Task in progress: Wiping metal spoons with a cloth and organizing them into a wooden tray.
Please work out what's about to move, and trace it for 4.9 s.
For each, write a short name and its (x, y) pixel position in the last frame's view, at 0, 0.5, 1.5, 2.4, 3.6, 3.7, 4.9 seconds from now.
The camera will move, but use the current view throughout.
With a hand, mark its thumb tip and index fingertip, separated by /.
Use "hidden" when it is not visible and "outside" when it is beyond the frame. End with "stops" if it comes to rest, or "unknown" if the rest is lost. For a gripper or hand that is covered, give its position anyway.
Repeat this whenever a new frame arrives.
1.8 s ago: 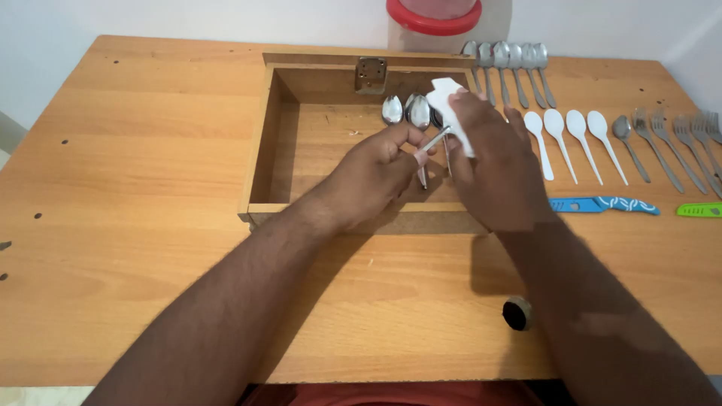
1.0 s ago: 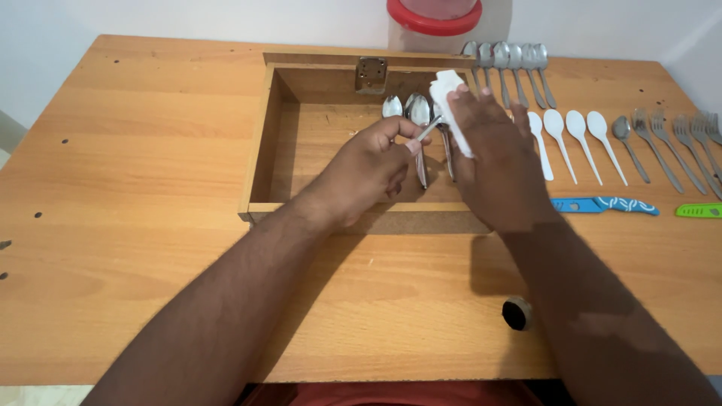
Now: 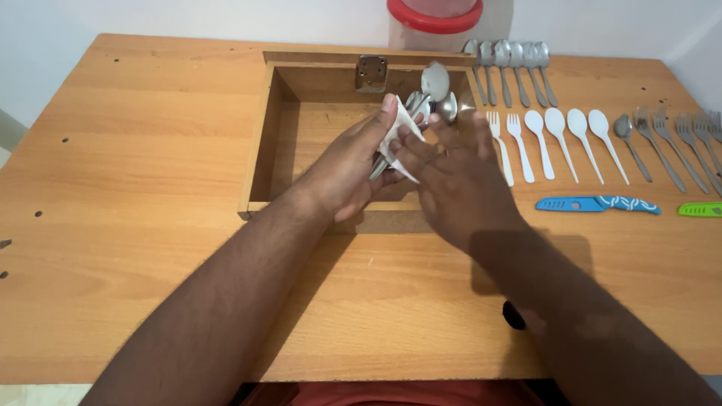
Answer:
white paper napkin: (398, 135) (398, 125) (470, 107) (445, 134) (449, 133) (450, 133) (424, 166)
metal spoon: (411, 120) (413, 120) (425, 144) (401, 123) (393, 134) (395, 135) (396, 128)
left hand: (387, 94)/(410, 110) (411, 128)/(418, 119) (405, 169)/(423, 164) (403, 147)/(397, 133) (400, 133)/(381, 130) (401, 130)/(384, 127) (393, 175)/(386, 178)
right hand: (423, 178)/(393, 149) (419, 177)/(398, 155) (483, 144)/(470, 93) (458, 154)/(446, 126) (466, 151)/(452, 127) (464, 152)/(451, 127) (422, 175)/(429, 153)

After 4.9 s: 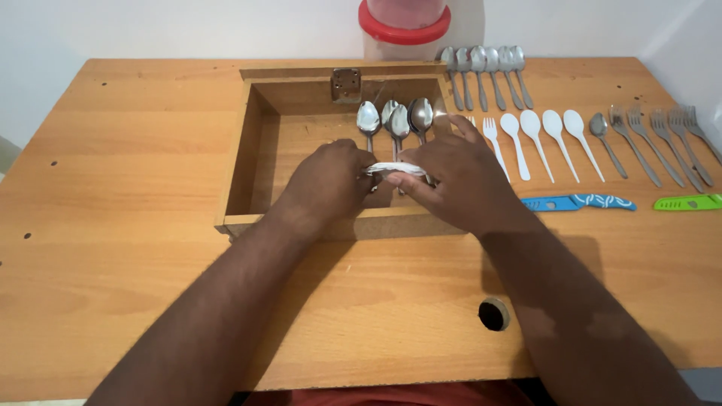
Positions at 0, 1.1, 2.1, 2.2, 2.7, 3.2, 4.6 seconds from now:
white paper napkin: (396, 169) (406, 169) (406, 171) (407, 167) (404, 144) (389, 164) (416, 133)
metal spoon: (521, 77) (521, 77) (540, 73) (548, 69) (601, 7) (372, 89) (346, 112)
left hand: (368, 179)/(362, 183) (371, 173)/(375, 167) (369, 171)/(373, 171) (371, 170)/(373, 168) (379, 169)/(379, 178) (378, 177)/(376, 186) (345, 105)/(364, 125)
right hand: (393, 177)/(399, 157) (569, 69)/(563, 72) (542, 99)/(554, 96) (546, 104)/(561, 95) (591, 51)/(583, 51) (412, 144)/(413, 149) (417, 145)/(425, 122)

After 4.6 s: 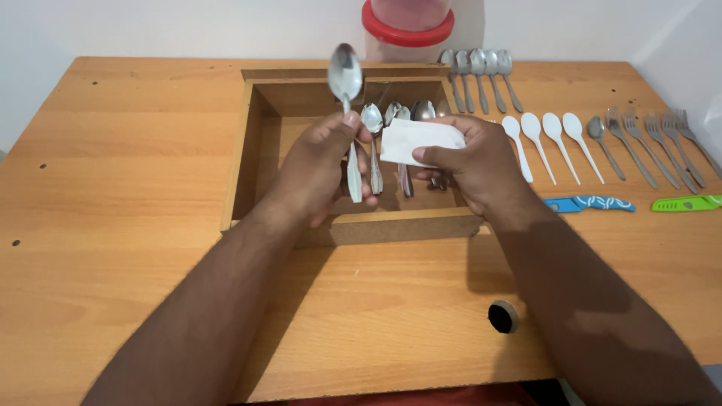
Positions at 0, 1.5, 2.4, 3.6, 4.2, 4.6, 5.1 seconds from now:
white paper napkin: (417, 142) (402, 126) (407, 121) (417, 113) (416, 110) (401, 122) (403, 118)
metal spoon: (349, 122) (380, 157) (381, 145) stops
left hand: (347, 114)/(366, 135) (375, 161)/(387, 142) (370, 153)/(384, 136) (373, 155)/(387, 144) (375, 157)/(382, 145) (375, 163)/(387, 149) (375, 159)/(382, 144)
right hand: (419, 155)/(426, 130) (419, 163)/(399, 131) (420, 154)/(403, 127) (425, 149)/(409, 125) (425, 149)/(407, 122) (424, 161)/(396, 137) (421, 161)/(395, 134)

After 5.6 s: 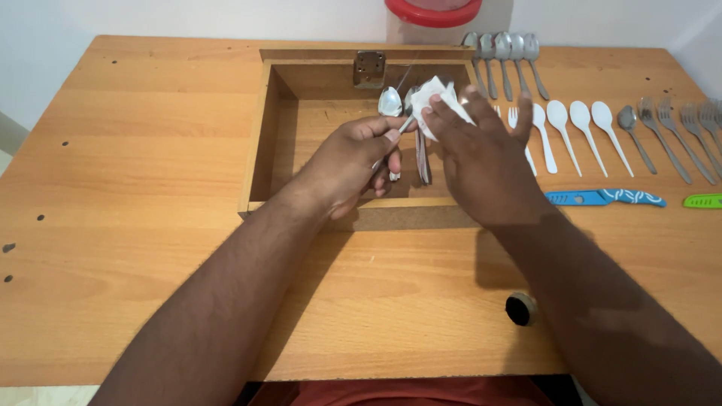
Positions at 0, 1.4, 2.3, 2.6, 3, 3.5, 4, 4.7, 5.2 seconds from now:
white paper napkin: (434, 104) (378, 158) (395, 128) (425, 94) (440, 88) (463, 74) (439, 85) (439, 96) (434, 93)
metal spoon: (403, 129) (397, 121) (401, 117) (402, 128) (410, 129) (410, 120) (413, 125) (423, 134) (425, 134)
left hand: (389, 133)/(405, 121) (347, 83)/(413, 117) (367, 89)/(413, 118) (398, 141)/(413, 134) (401, 142)/(420, 137) (395, 125)/(415, 135) (404, 132)/(419, 136) (415, 148)/(427, 147) (414, 148)/(430, 147)
right hand: (442, 142)/(424, 113) (396, 197)/(362, 176) (408, 170)/(370, 136) (440, 149)/(416, 109) (448, 137)/(431, 98) (465, 114)/(463, 71) (453, 132)/(443, 85) stops

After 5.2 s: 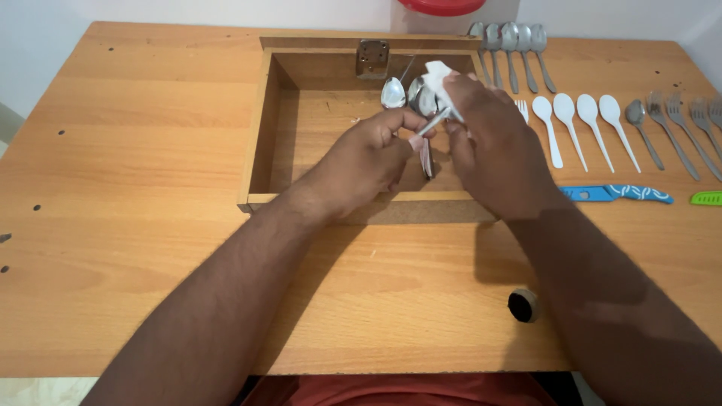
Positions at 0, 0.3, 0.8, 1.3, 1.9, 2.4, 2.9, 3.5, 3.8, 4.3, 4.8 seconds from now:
white paper napkin: (440, 85) (452, 84) (434, 80) (428, 80) (446, 84) (411, 106) (373, 169) (403, 104) (439, 90) (463, 110) (458, 119)
metal spoon: (430, 126) (421, 120) (415, 116) (414, 116) (427, 126) (403, 121) (392, 119) (404, 127) (425, 136) (418, 116) (405, 119)
left hand: (418, 141)/(434, 140) (413, 129)/(428, 131) (405, 124)/(425, 124) (406, 122)/(426, 121) (417, 141)/(432, 139) (388, 100)/(416, 113) (367, 82)/(404, 102) (407, 126)/(421, 121) (414, 148)/(428, 139) (391, 120)/(408, 113) (395, 132)/(398, 121)
right hand: (456, 128)/(448, 81) (454, 130)/(458, 75) (450, 135)/(441, 81) (441, 141)/(433, 86) (470, 128)/(456, 80) (428, 164)/(395, 119) (397, 201)/(370, 184) (421, 162)/(403, 122) (462, 141)/(443, 84) (486, 133)/(472, 99) (476, 138)/(465, 109)

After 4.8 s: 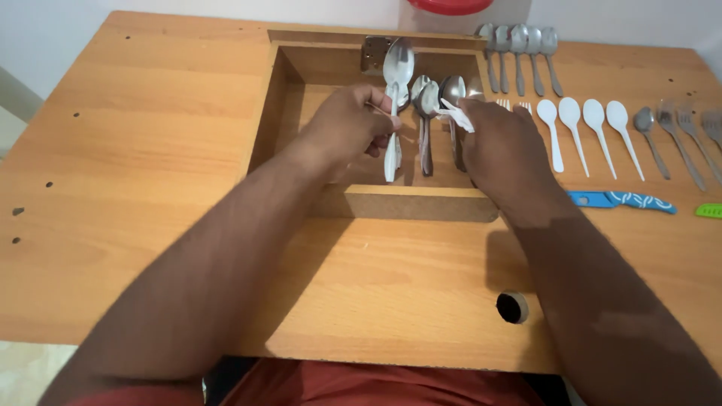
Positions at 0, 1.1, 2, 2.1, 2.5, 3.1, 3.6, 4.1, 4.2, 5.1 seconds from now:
white paper napkin: (456, 115) (451, 121) (444, 124) (429, 137) (393, 150) (393, 152) (391, 153) (391, 158) (392, 158) (416, 98)
metal spoon: (395, 111) (398, 121) (419, 97) stops
metal spoon: (552, 62) (552, 62) (552, 62) (552, 62) (552, 62) (552, 62) (552, 62) (556, 56) (563, 56) (605, 15)
left hand: (391, 125)/(395, 115) (395, 134)/(392, 140) (429, 143)/(436, 111) (425, 144)/(424, 134) (360, 147)/(359, 155) (357, 152)/(360, 154) (379, 167)/(376, 139) (379, 164)/(376, 140) (375, 161)/(376, 135) (403, 127)/(403, 135)
right hand: (473, 134)/(463, 106) (472, 140)/(457, 112) (452, 121)/(442, 101) (441, 131)/(428, 108) (421, 160)/(426, 154) (460, 129)/(445, 117) (606, 58)/(605, 59) (566, 92)/(582, 82) (567, 94)/(578, 83) (600, 67)/(591, 70)

